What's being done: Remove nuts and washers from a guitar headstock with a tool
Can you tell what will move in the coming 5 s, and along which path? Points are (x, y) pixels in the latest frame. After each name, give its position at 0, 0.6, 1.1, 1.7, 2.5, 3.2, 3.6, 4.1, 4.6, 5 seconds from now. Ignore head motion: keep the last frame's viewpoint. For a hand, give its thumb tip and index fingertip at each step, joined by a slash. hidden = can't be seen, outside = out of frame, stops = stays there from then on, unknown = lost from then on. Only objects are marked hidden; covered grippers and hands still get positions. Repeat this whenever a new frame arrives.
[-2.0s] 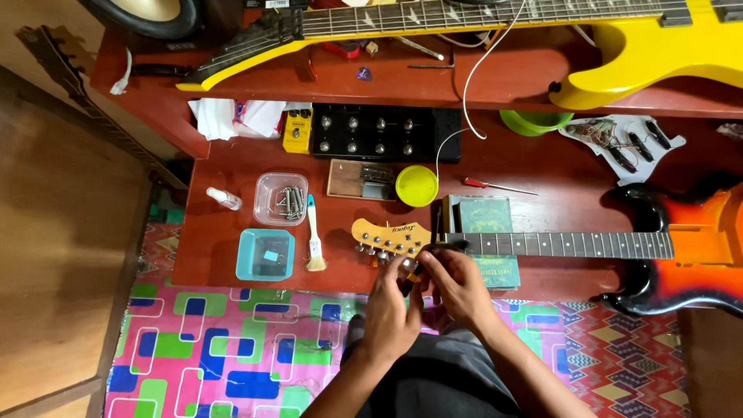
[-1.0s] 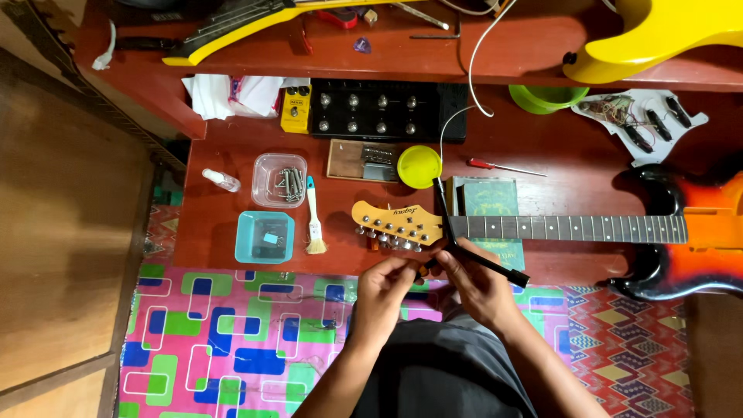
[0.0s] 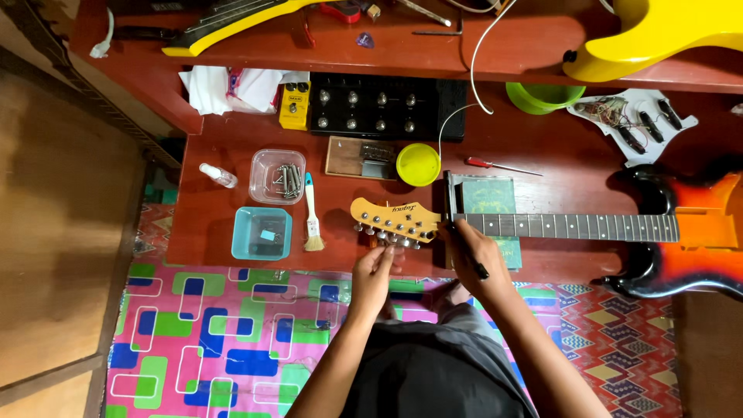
black Y-shaped socket wrench: (453, 226) (439, 226) (438, 228) (447, 229) (423, 242) (435, 237) (446, 234) (394, 235) (337, 253) (376, 292)
left hand: (394, 250)/(401, 249) (429, 248)/(428, 244) (451, 181)/(437, 171) (431, 184)/(439, 186) (444, 171)/(445, 165) (422, 179)/(431, 180) (419, 214)/(425, 218) (484, 258)/(476, 260) (399, 225)/(391, 242) (428, 267)/(418, 273)
right hand: (446, 235)/(449, 237) (441, 243)/(440, 239) (441, 240)/(439, 238) (488, 234)/(466, 231) (420, 211)/(423, 208) (450, 251)/(433, 245) (486, 227)/(472, 218) (378, 250)/(377, 231) (427, 250)/(428, 235) (426, 239)/(426, 236)

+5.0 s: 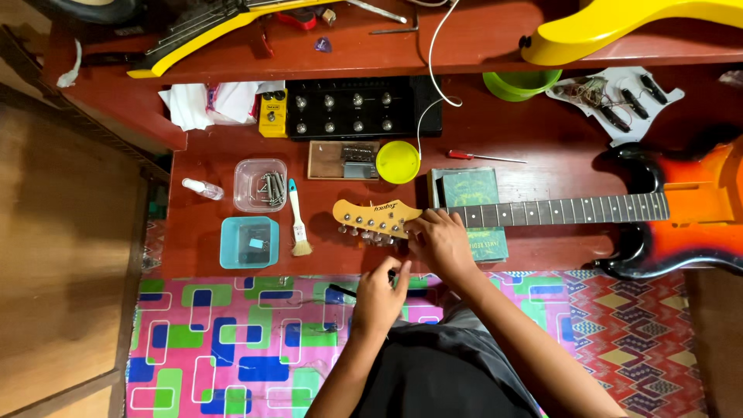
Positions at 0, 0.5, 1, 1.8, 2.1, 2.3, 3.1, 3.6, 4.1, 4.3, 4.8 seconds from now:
black Y-shaped socket wrench: (362, 294) (347, 263) (349, 252) (347, 257) hidden hidden hidden (445, 300) (414, 302) (401, 304) (389, 308)
sunburst electric guitar: (599, 210) (599, 210) (599, 210) (599, 210) (599, 210) (599, 210) (597, 212) (599, 212) (610, 209) (611, 211) (624, 210)
green book-shaped box: (471, 214) (471, 214) (471, 214) (471, 214) (471, 214) (471, 214) (469, 214) (460, 217) (437, 220) (432, 219) (429, 224)
left hand: (411, 265)/(403, 271) (407, 239)/(408, 227) (407, 236)/(409, 229) (405, 236)/(409, 229) (409, 236)/(407, 230) (414, 232)/(406, 230) (486, 269)/(471, 257) (503, 258)/(479, 234) (471, 259)/(447, 236) (457, 262)/(436, 240) (463, 267)/(427, 247)
right hand: (411, 237)/(411, 234) (416, 253)/(421, 243) (413, 240)/(415, 236) (408, 251)/(406, 236) (407, 251)/(405, 243) (405, 248)/(401, 242) (509, 234)/(492, 190) (504, 232)/(477, 204) (511, 229)/(484, 200) (511, 234)/(488, 205) (526, 232)/(501, 204)

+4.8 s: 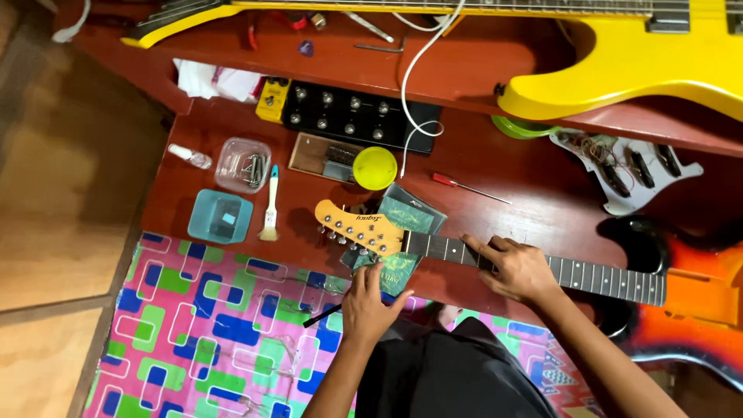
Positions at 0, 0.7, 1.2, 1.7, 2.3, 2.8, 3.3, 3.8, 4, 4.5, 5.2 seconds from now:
black Y-shaped socket wrench: (327, 313) (332, 332) (339, 296) (346, 260) (336, 254) stops
sunburst electric guitar: (589, 278) (621, 281) (626, 281) (633, 279) (615, 273) (606, 271) (603, 270) (610, 276) stops
left hand: (411, 292)/(382, 264) (380, 272)/(355, 260) (418, 255)/(420, 240) (416, 260)/(411, 251) (410, 256)/(401, 260) stops
right hand: (483, 274)/(466, 240) (512, 275)/(495, 237) (509, 279)/(497, 235) (422, 251)/(427, 245) (418, 253)/(416, 242) (412, 246)/(421, 230) (413, 249)/(414, 236) (415, 251)/(409, 241) (418, 249)/(424, 237) (416, 247)/(417, 239) (418, 250)/(412, 242)

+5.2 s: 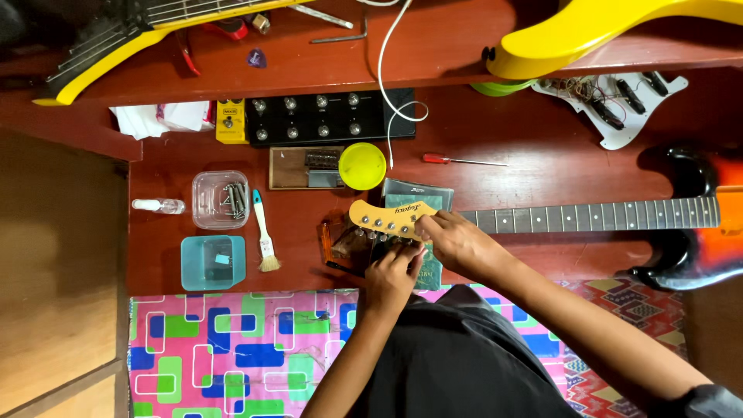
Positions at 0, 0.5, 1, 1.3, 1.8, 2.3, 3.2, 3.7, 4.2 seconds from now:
black Y-shaped socket wrench: (347, 269) (346, 272) (345, 273) (344, 276) (347, 277) (241, 301) (57, 343) (72, 272) (0, 285)
small clear spray bottle: (159, 206) (159, 206) (159, 206) (159, 206) (159, 206) (159, 206) (159, 206) (159, 206) (85, 223)
small metal nut and washer: hidden hidden hidden (429, 237) (430, 241) (358, 279) (217, 254) (204, 261) hidden
left hand: (422, 250)/(421, 250) (421, 249)/(419, 251) (420, 250)/(419, 248) (419, 251)/(416, 249) (419, 255)/(421, 244) (350, 285)/(353, 276) (117, 287)/(128, 279) (142, 223)/(126, 199) (87, 231)/(85, 218)
right hand: (436, 241)/(427, 235) (430, 238)/(433, 234) (440, 244)/(428, 222) (438, 244)/(447, 216) (434, 247)/(449, 232) (367, 281)/(368, 263) (221, 259)/(224, 266) (209, 266)/(209, 257) (225, 261)/(242, 250)

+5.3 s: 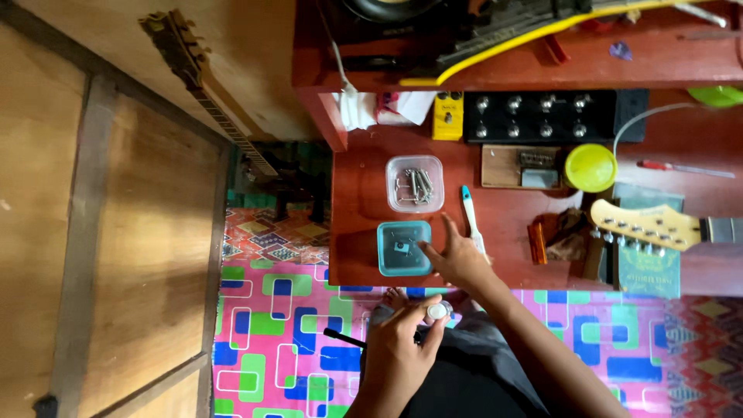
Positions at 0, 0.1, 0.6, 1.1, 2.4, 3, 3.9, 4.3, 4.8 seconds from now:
black Y-shaped socket wrench: (351, 340) (350, 340) (384, 328) (464, 318) outside (712, 218) (695, 219) (703, 224) (704, 220)
small clear spray bottle: (438, 312) (437, 314) (472, 313) (544, 264) (500, 196) stops
blue plastic container: (404, 248) (403, 248) (409, 234) stops
left hand: (444, 317)/(439, 302) (446, 318)/(440, 299) (479, 319)/(476, 299) (548, 287)/(537, 257) outside outside outside/(739, 219) (713, 240)/(703, 198) (714, 225)/(709, 228)
right hand: (418, 243)/(443, 213) (425, 245)/(432, 215) (505, 256)/(500, 239) (538, 274)/(553, 278) outside (683, 233)/(684, 229) (658, 240)/(661, 230) (659, 270)/(676, 268) (660, 268)/(666, 273)

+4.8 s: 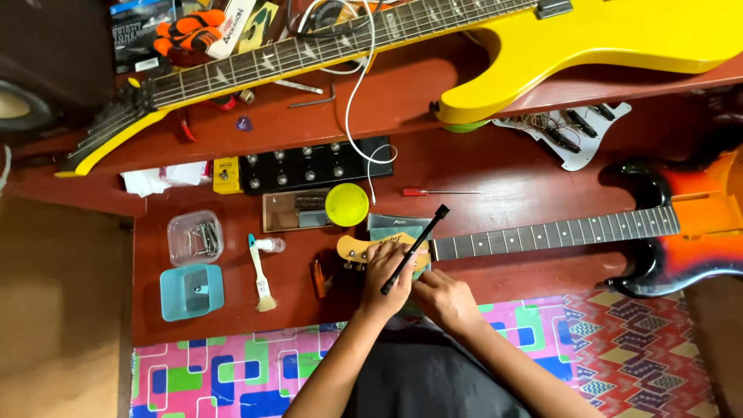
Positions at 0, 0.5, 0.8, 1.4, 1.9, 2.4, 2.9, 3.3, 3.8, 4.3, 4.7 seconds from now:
black Y-shaped socket wrench: (412, 250) (408, 245) (412, 247) (409, 249) (407, 248) (403, 250) (330, 324) outside outside (300, 395) (402, 310)
chrome tuning peg: hidden hidden hidden hidden hidden (446, 306) (374, 318) (170, 306) (168, 303) (176, 300) (184, 297)
left hand: (415, 254)/(422, 255) (399, 275)/(402, 237) (396, 275)/(396, 234) (399, 273)/(395, 236) (399, 272)/(395, 235) (397, 273)/(392, 233) (329, 326)/(336, 307) outside/(171, 408) outside (307, 375)/(281, 390) (424, 320)/(383, 312)
right hand: (417, 292)/(421, 296) (411, 285)/(404, 279) (412, 284)/(405, 279) (411, 285)/(410, 281) (418, 278)/(433, 277) (449, 316)/(448, 311) (389, 321)/(382, 315) (197, 300)/(199, 296) (195, 293)/(197, 290) (399, 311)/(389, 274) (447, 246)/(431, 227)

